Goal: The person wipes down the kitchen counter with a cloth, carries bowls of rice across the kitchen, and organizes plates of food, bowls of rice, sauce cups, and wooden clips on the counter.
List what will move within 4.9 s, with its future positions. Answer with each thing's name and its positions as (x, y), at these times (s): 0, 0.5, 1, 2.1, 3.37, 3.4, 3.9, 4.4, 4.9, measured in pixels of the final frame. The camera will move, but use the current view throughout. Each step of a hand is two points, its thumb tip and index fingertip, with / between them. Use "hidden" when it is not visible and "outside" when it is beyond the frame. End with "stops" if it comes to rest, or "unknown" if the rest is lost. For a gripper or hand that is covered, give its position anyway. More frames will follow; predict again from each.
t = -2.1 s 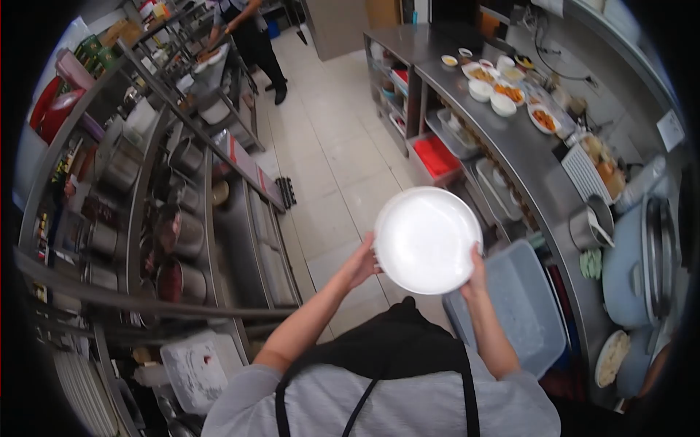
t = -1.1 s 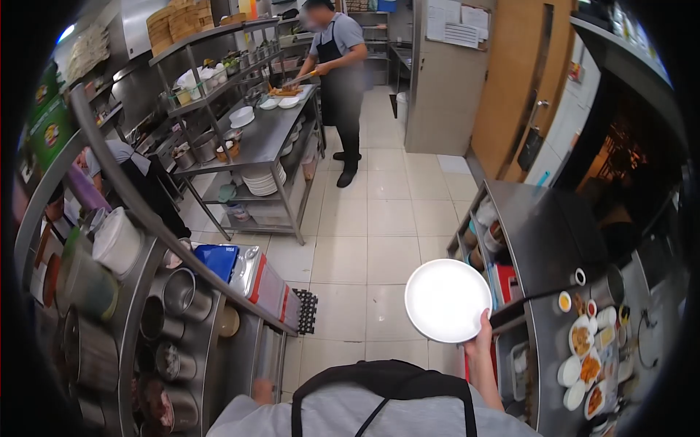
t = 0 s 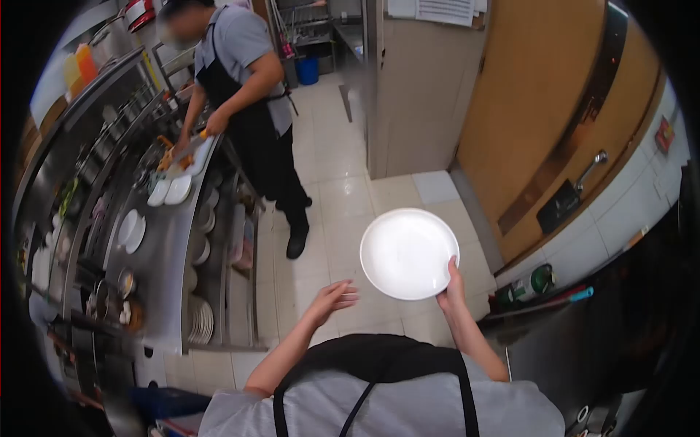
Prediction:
empty round white bowl: (409, 253) (388, 138) (330, 77) (373, 49) hidden hidden hidden hidden hidden
left hand: (345, 286)/(351, 285) (367, 153)/(367, 152) (321, 87)/(323, 90) (366, 48)/(370, 51) (442, 173)/(443, 167) (448, 183)/(449, 178) (425, 366)/(425, 376) (492, 418)/(494, 429) unknown
right hand: (456, 257)/(439, 255) (415, 133)/(412, 140) (361, 20)/(366, 8) (364, 20)/(372, 12) (304, 263)/(306, 271) (298, 265)/(300, 275) (253, 264)/(250, 265) outside outside

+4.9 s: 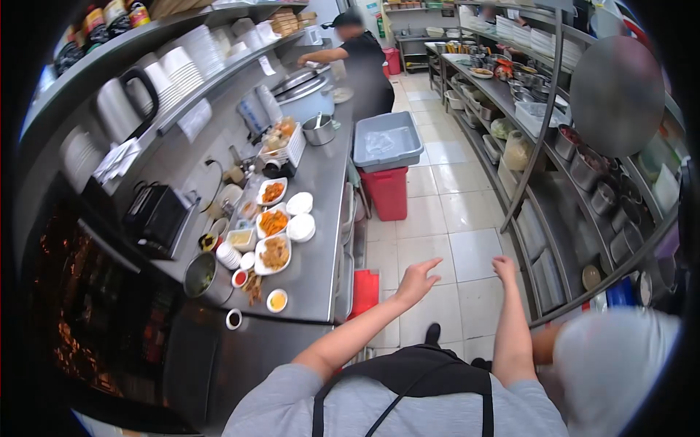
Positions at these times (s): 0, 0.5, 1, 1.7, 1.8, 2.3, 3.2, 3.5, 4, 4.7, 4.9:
large white bowl of rice: (341, 95) (341, 95) (341, 95) (341, 95) (341, 95) (341, 95) (360, 98) (377, 115) (400, 192) (456, 353) (515, 393)
left hand: (431, 279)/(440, 261) (383, 178)/(386, 168) (338, 149)/(337, 145) (355, 149)/(353, 147) (357, 149)/(353, 146) (344, 109)/(340, 106) (395, 137)/(390, 136) (403, 138)/(397, 140) (518, 198)/(520, 206) (654, 274)/(656, 263) (653, 269)/(653, 261)
right hand: (492, 262)/(492, 259) (466, 196)/(467, 194) (423, 146)/(420, 140) (335, 126)/(333, 126) (340, 126)/(339, 126) (356, 96)/(353, 98) (374, 96)/(369, 99) (387, 105)/(380, 111) (399, 170)/(393, 184) (431, 325)/(427, 347) (484, 381)/(483, 400)

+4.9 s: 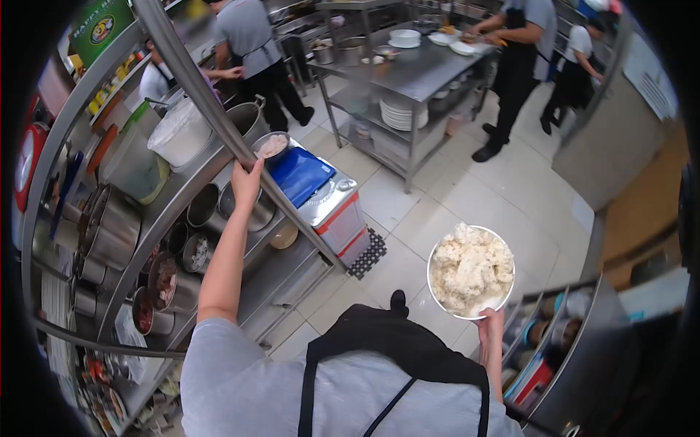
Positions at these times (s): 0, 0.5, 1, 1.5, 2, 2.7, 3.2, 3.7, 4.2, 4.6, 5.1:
large white bowl of rice: (471, 271) (430, 143) (362, 124) (306, 170) (299, 177) (300, 179) (301, 176) (302, 175) (333, 209) (299, 305) (246, 290)
left hand: (261, 160)/(251, 163) (252, 157)/(246, 158) (242, 162)/(239, 164) (243, 167)/(240, 169) (243, 168)/(240, 172) (335, 338)/(329, 345) outside outside (317, 435)/(318, 435) outside outside
right hand: (484, 311)/(492, 291) (458, 162)/(454, 153) (392, 121)/(383, 121) (333, 161)/(324, 160) (322, 168)/(321, 171) (354, 248)/(354, 247) (319, 181)/(321, 185) (314, 191)/(315, 191) (369, 218)/(368, 209) (337, 297)/(333, 290) (264, 286)/(265, 288)

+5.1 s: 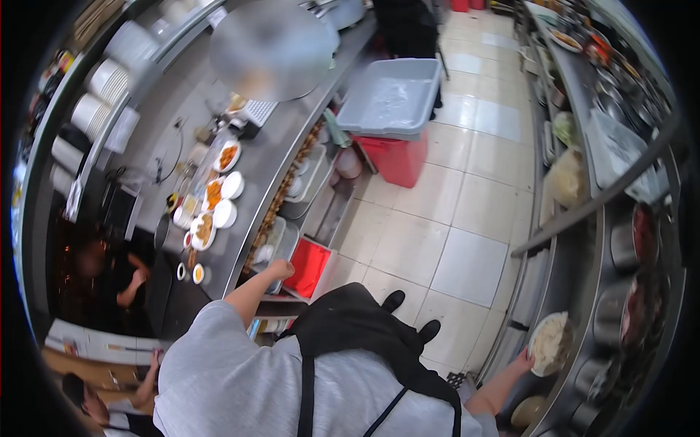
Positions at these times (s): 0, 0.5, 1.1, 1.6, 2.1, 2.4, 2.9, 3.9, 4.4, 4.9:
green cloth: (323, 63) (323, 63) (323, 63) (323, 63) (332, 74) (289, 141) (287, 141) (262, 211) (334, 87) (261, 137)
left hand: (293, 274)/(294, 272) (299, 300)/(299, 296) (227, 288)/(224, 291) (264, 180)/(263, 178) (301, 226)/(299, 225) (311, 251)/(310, 255) (320, 268)/(319, 273) (265, 287)/(264, 290) (201, 248)/(198, 250) (188, 256)/(181, 248)
right hand: (534, 353)/(534, 348) (541, 299)/(539, 303) (422, 149)/(432, 132) (325, 67)/(320, 61) (322, 80)/(323, 78) (286, 123)/(281, 128) (281, 137)/(272, 129) (263, 197)/(245, 205) (324, 85)/(316, 82) (217, 146)/(214, 141)

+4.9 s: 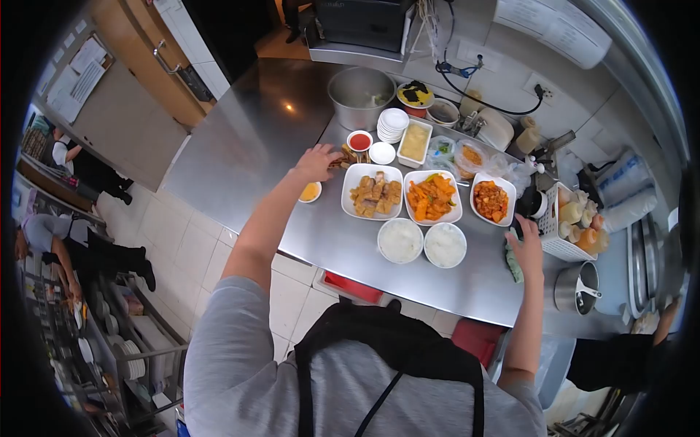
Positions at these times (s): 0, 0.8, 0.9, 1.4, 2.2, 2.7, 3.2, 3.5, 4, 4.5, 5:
green cloth: (513, 260) (513, 260) (513, 260) (513, 260) (513, 260) (513, 260) (513, 260) (515, 253) (510, 319) (476, 286) (538, 304)
bunch of wooden clips: (345, 158) (336, 163) (337, 164) (338, 159) (328, 152) (324, 211) (338, 219) stops
small bunch of wooden clips: hidden hidden hidden (358, 155) (355, 174) (346, 170) (350, 160) stops
left hand: (328, 174)/(338, 154) (330, 170)/(336, 146) (329, 170)/(337, 149) (328, 164)/(335, 150) (315, 153)/(318, 147) (316, 211)/(317, 199) (335, 201)/(332, 188) (327, 201)/(326, 191) (328, 218)/(326, 210) (314, 225)/(310, 218) (229, 208)/(232, 207)
right hand: (509, 232)/(518, 222) (349, 161)/(358, 158) (348, 162)/(358, 156) (338, 169)/(347, 154) (343, 163)/(347, 159) (345, 159)/(349, 153) (442, 205)/(444, 197) (513, 265)/(515, 257) (526, 314)/(527, 306) (476, 299)/(475, 287) (525, 308)/(532, 296)

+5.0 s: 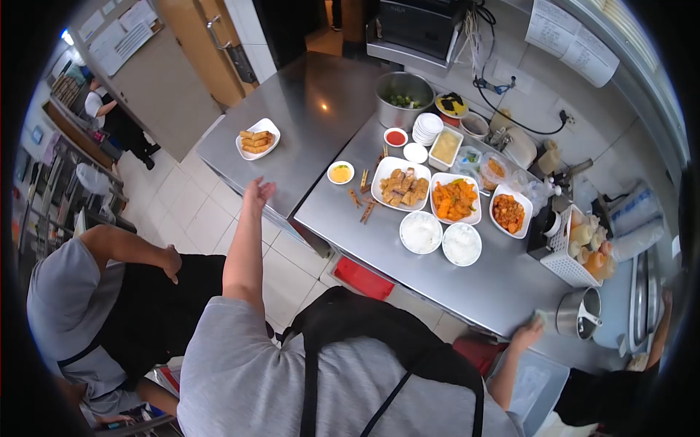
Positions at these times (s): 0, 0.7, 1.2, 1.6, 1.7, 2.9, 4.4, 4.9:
green cloth: (540, 322) (307, 218) (460, 305) (547, 363) (548, 353) (544, 318) hidden hidden
white plate of spring rolls: (257, 140) (258, 139) (285, 161) (471, 299) (495, 310) (501, 255) stops
white plate of orange glazed food: (455, 199) (455, 199) (455, 199) (455, 199) (455, 199) (455, 199) (531, 275) (533, 282)
left hand: (261, 177)/(264, 177) (252, 157)/(255, 154) (261, 180)/(266, 177) (430, 295)/(439, 287) (459, 309)/(465, 302) (429, 175)/(426, 174) (534, 241)/(527, 236) (539, 250)/(532, 245)
right hand: (528, 323)/(536, 312) (320, 234)/(301, 218) (462, 322)/(452, 305) (545, 367)/(554, 358) (549, 360)/(557, 352) (569, 305)/(569, 308) (562, 272)/(561, 268) (564, 275)/(563, 273)

